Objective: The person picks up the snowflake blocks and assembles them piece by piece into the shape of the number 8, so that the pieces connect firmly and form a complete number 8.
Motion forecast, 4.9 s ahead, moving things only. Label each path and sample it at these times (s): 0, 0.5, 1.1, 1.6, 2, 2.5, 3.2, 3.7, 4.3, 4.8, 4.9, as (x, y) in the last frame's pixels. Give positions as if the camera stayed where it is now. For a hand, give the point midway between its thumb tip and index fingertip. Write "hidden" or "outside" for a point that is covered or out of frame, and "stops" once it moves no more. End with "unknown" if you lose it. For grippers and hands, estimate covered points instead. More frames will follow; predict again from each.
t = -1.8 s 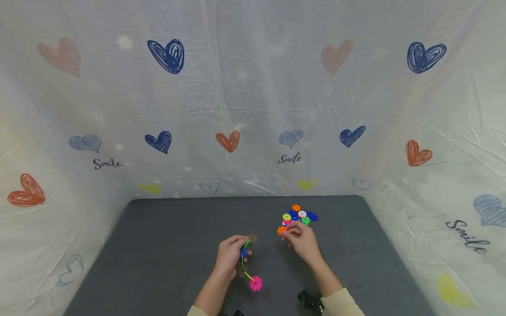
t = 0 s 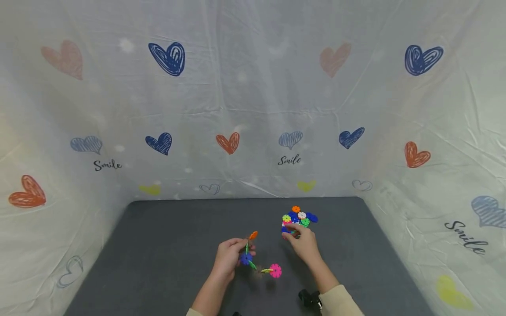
multicolored snowflake block chain: (247, 259) (249, 255) (249, 255) (249, 254) (247, 256) (244, 259) (243, 259) (245, 259) (247, 261) (250, 270) (252, 273)
orange snowflake block: (253, 235) (249, 232) (250, 232) (249, 231) (253, 233) (256, 239) (256, 240) (258, 240) (259, 242) (258, 247) (258, 247)
green snowflake block: (297, 231) (297, 231) (297, 234) (298, 235) (280, 232) (267, 234) (267, 238) (268, 237) (267, 237) (264, 240) (264, 241)
left hand: (247, 241) (244, 239) (244, 239) (244, 238) (247, 238) (249, 241) (249, 240) (250, 241) (253, 244) (258, 243) (258, 244)
right hand: (281, 230) (294, 234) (297, 236) (299, 237) (279, 232) (265, 235) (266, 237) (266, 236) (264, 236) stops

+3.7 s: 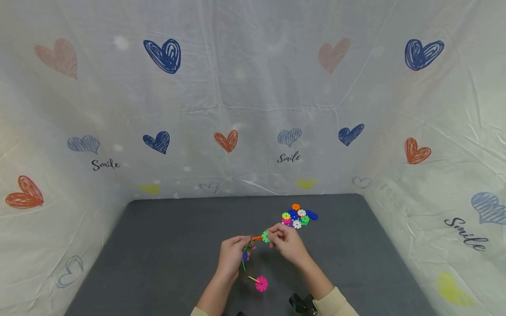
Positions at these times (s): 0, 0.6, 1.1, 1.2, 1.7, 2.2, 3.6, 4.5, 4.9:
multicolored snowflake block chain: (244, 257) (246, 259) (249, 269) (251, 271) (250, 268) (250, 266) (250, 266) (249, 269) (250, 271)
orange snowflake block: (257, 239) (259, 240) (257, 245) (257, 246) (250, 242) (247, 241) (249, 240) (251, 242) (251, 244)
green snowflake block: (266, 236) (266, 236) (263, 239) (263, 240) (253, 234) (250, 234) (252, 233) (255, 236) (256, 238)
blue snowflake block: (314, 216) (314, 216) (314, 216) (314, 216) (314, 216) (314, 215) (265, 231) (264, 234) (263, 235)
right hand: (265, 234) (263, 234) (261, 236) (260, 236) (275, 223) (311, 213) (264, 235) stops

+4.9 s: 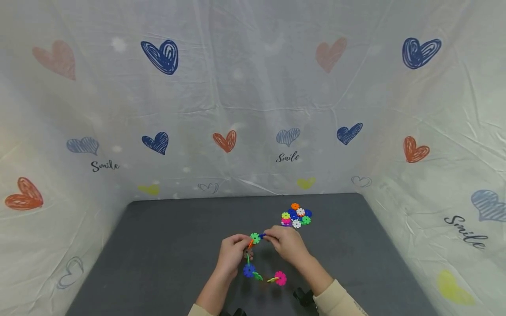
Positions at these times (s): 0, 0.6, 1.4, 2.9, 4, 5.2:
multicolored snowflake block chain: (249, 271) (261, 278) (259, 268) (247, 273) stops
green snowflake block: (306, 220) (306, 220) (306, 220) (271, 230) (265, 235) (263, 237)
right hand: (261, 239) (262, 238) (305, 216) (269, 228) (263, 232) (260, 234)

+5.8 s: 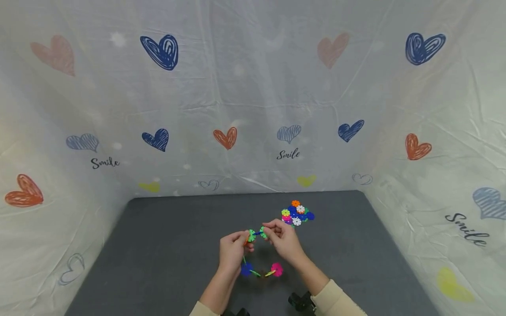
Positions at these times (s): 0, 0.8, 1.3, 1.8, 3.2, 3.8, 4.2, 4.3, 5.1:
multicolored snowflake block chain: (247, 270) (271, 281) (273, 280) (268, 277) (265, 280) (257, 284) (252, 287) (252, 287) (271, 273)
orange snowflake block: (248, 251) (256, 260) (257, 261) (250, 260) (249, 260) (246, 261) (244, 263) (244, 263) (253, 259)
green snowflake block: (251, 235) (255, 250) (254, 251) (247, 251) stops
blue snowflake block: (258, 233) (258, 242) (257, 243) (249, 242) stops
green snowflake block: (263, 233) (263, 235) (260, 234) (252, 234) (254, 234) (256, 236) (256, 239) (256, 239) (251, 234)
blue snowflake block: (311, 216) (311, 216) (311, 216) (309, 215) (268, 229) (263, 235) (263, 238) (263, 238) (258, 231)
right hand: (261, 229) (262, 231) (267, 227) (304, 213) (267, 231) (262, 237) (262, 240) (262, 240) (277, 222)

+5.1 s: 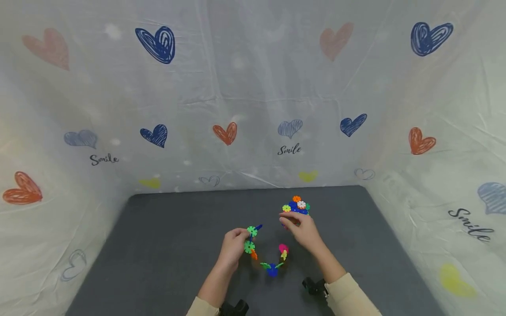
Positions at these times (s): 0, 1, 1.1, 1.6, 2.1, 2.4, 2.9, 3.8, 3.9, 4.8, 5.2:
multicolored snowflake block chain: (272, 269) (268, 263) (268, 262) (266, 264) (262, 270) (264, 272) (264, 273) (264, 278) (268, 278) (268, 278) (271, 273)
orange snowflake block: (254, 255) (247, 251) (248, 251) (245, 251) (243, 254) (244, 255) (245, 256) (248, 260) stops
green snowflake block: (250, 247) (244, 243) (244, 243) (242, 243) (242, 245) (243, 247) (244, 248) (247, 250) (250, 251) (244, 255) (243, 255)
green snowflake block: (252, 231) (245, 227) (245, 226) (244, 227) (247, 229) (249, 231) (250, 232) (253, 234) (255, 235) (247, 240) (245, 237)
blue snowflake block: (259, 227) (251, 221) (251, 221) (251, 222) (254, 225) (257, 228) (257, 228) (258, 231) (259, 231) (252, 233) (249, 231)
pink snowflake block: hidden (289, 225) (290, 224) (294, 227) (277, 226) (267, 227) (267, 227) (265, 229) (265, 228) (258, 226) (255, 224)
right hand: (278, 219) (289, 229) (290, 229) (295, 229) (277, 224) (266, 225) (265, 226) (263, 225) (264, 224) (269, 217) (297, 212)

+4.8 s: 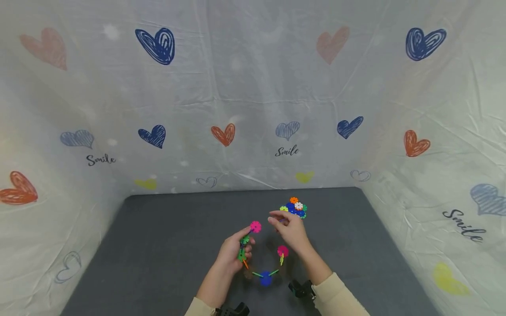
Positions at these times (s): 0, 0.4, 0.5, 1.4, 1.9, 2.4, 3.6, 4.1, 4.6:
white snowflake block: (299, 205) (299, 205) (299, 205) (299, 206) (302, 210) (298, 211) (265, 227) stops
right hand: (267, 217) (294, 213) (300, 212) (300, 207) (305, 210) (300, 212) (264, 228) stops

